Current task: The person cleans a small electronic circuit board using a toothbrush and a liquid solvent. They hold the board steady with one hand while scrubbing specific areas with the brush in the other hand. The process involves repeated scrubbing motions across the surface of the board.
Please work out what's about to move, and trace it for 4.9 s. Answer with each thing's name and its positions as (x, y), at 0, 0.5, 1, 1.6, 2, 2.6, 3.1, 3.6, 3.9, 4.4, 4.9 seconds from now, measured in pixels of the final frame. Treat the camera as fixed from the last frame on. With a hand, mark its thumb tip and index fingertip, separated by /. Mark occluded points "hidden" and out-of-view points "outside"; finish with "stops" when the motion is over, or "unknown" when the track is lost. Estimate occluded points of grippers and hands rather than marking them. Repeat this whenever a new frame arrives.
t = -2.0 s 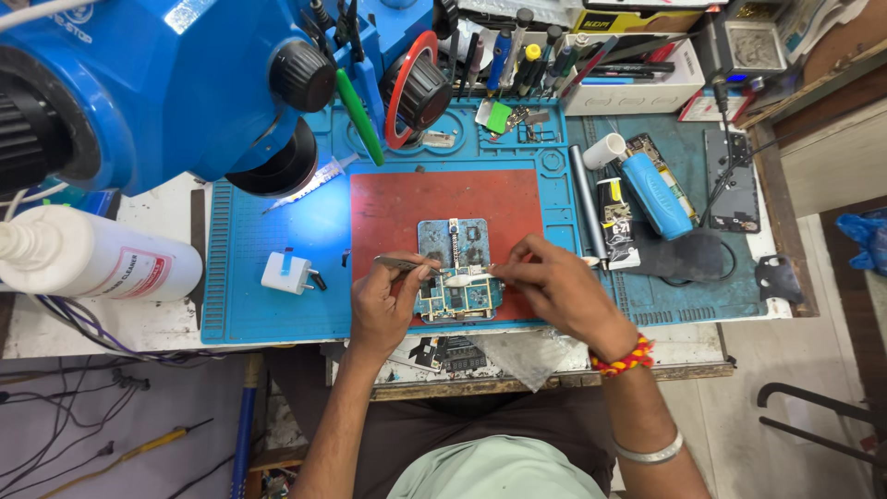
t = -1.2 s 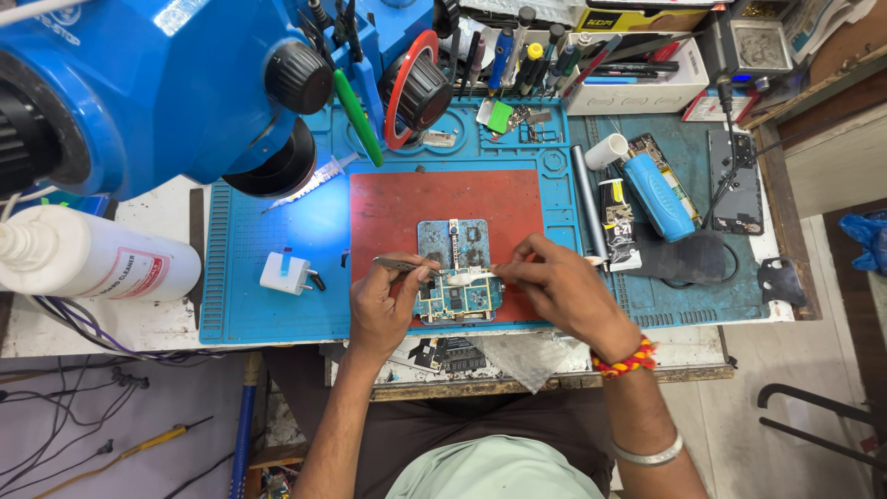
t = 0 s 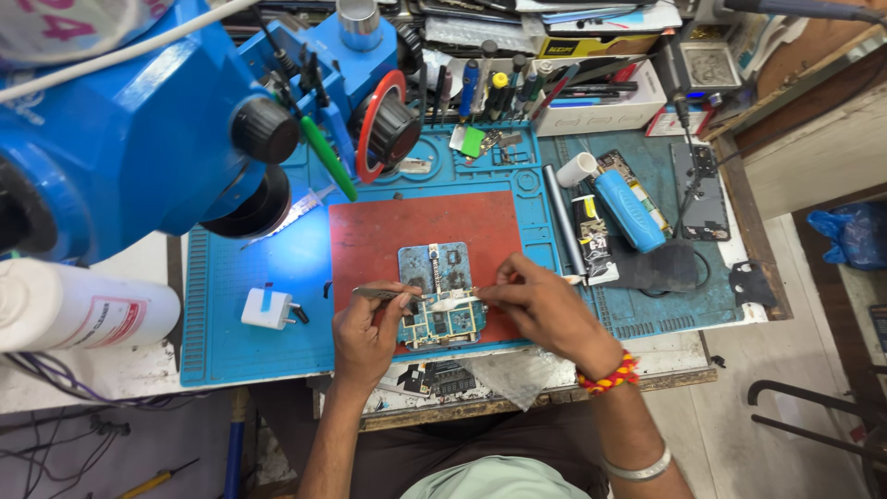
white and orange toothbrush: (460, 301) (455, 301) (470, 291) (450, 302) (447, 307) (450, 307) (445, 304) (439, 300) (440, 304) (458, 301) (453, 298)
right hand: (498, 308)/(478, 296) (501, 311)/(476, 299) (515, 302)/(488, 285) (491, 326)/(466, 307) (477, 332)/(461, 311) (482, 336)/(464, 313) (474, 332)/(460, 310) (465, 330)/(454, 307) (465, 332)/(453, 308) (492, 334)/(474, 310) (494, 332)/(467, 305)

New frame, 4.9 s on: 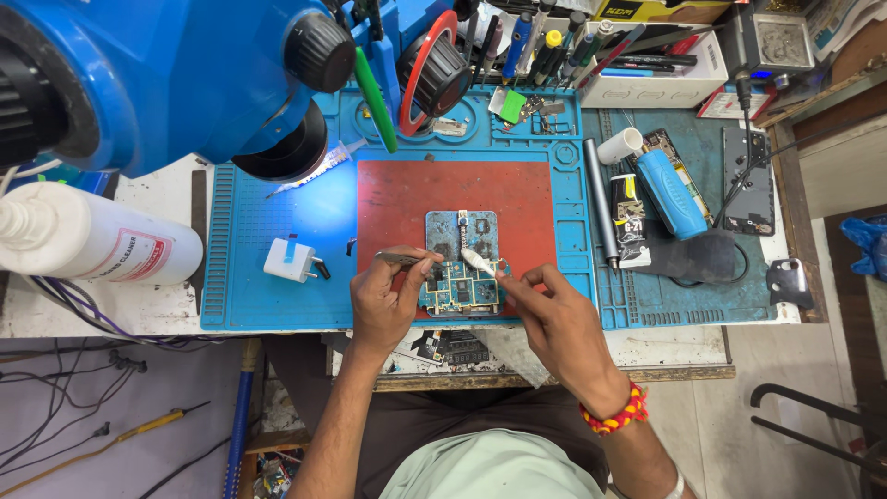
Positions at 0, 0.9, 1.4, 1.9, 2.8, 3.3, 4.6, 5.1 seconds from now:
white and orange toothbrush: (484, 266) (478, 263) (486, 276) (483, 266) (473, 280) (480, 285) (481, 274) (490, 270)
right hand: (522, 306)/(498, 276) (507, 296)/(488, 270) (517, 313)/(498, 284) (513, 303)/(494, 277) (506, 315)/(487, 290) (518, 319)/(496, 295) (524, 290)/(497, 273) (536, 284)/(506, 265)

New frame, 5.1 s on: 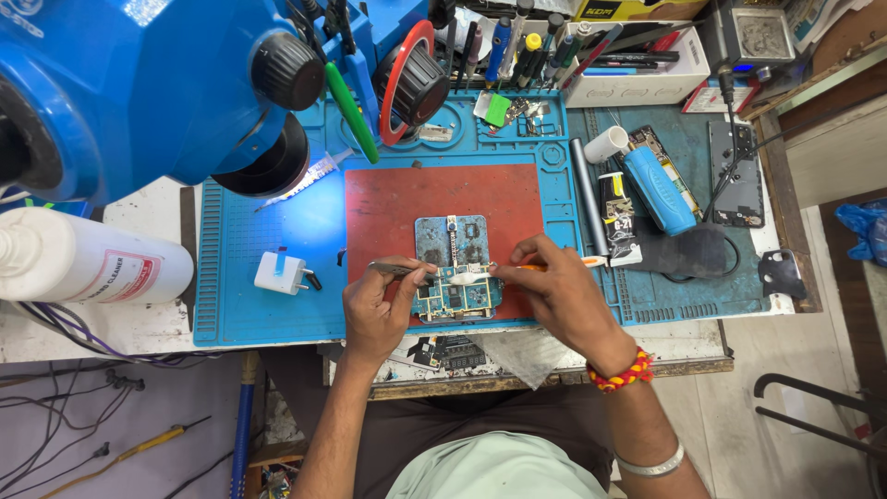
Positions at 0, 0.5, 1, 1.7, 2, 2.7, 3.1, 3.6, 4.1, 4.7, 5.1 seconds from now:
white and orange toothbrush: (480, 276) (473, 278) (478, 275) (473, 278) (475, 277) (474, 281) (478, 282) (470, 281) (484, 281) (500, 269) (487, 275)
metal tweezers: (398, 269) (397, 269) (398, 269) (378, 261) (374, 253) (390, 235) (394, 233) (389, 222) (370, 264) (373, 271) (383, 276)
left hand: (419, 271)/(417, 266) (419, 270)/(415, 265) (419, 271)/(415, 265) (408, 266)/(394, 259) (398, 260)/(385, 251) (393, 250)/(384, 232) (393, 250)/(385, 233) (389, 250)/(380, 231) (395, 253)/(382, 239) (405, 263)/(403, 256) (419, 272)/(416, 267)
right hand: (526, 288)/(494, 270) (524, 293)/(491, 273) (525, 290)/(495, 271) (525, 295)/(493, 278) (527, 293)/(494, 276) (526, 296)/(493, 280) (524, 290)/(495, 279) (521, 294)/(489, 278) (528, 292)/(502, 280) (541, 284)/(521, 269) (531, 290)/(505, 276)

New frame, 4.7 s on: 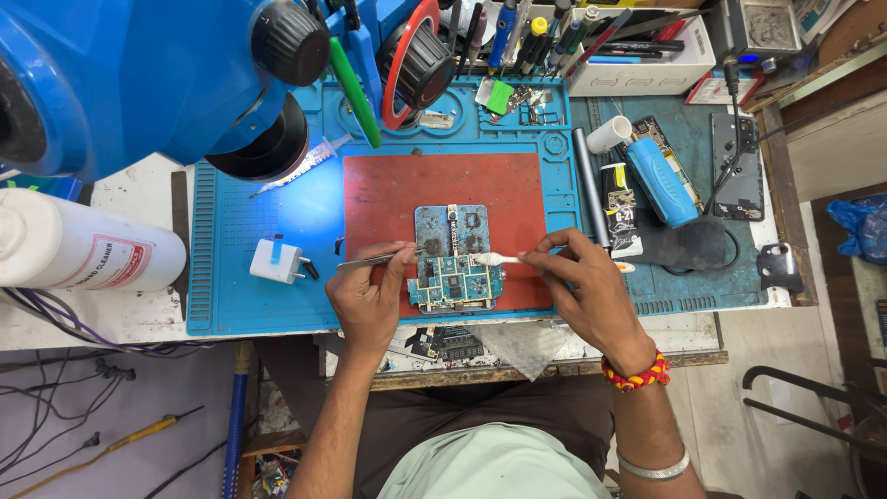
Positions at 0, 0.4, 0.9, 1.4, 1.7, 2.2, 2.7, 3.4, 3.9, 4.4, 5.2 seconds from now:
white and orange toothbrush: (503, 259) (490, 265) (482, 263) (492, 262) (496, 260) (488, 264) stops
metal tweezers: (374, 259) (383, 265) (393, 263) (388, 263) (400, 267) (409, 266) (405, 266) (405, 260) (399, 260) stops
left hand: (407, 251)/(404, 244) (420, 261)/(418, 255) (427, 262)/(421, 256) (423, 258)/(418, 252) (435, 269)/(431, 256) (440, 268)/(437, 257) (438, 266)/(436, 257) stops
right hand: (544, 275)/(524, 260) (534, 281)/(508, 266) (532, 277)/(501, 261) (534, 274)/(507, 260) (544, 269)/(517, 256) (534, 280)/(505, 266) (534, 271)/(512, 255) (533, 274)/(512, 260) stops

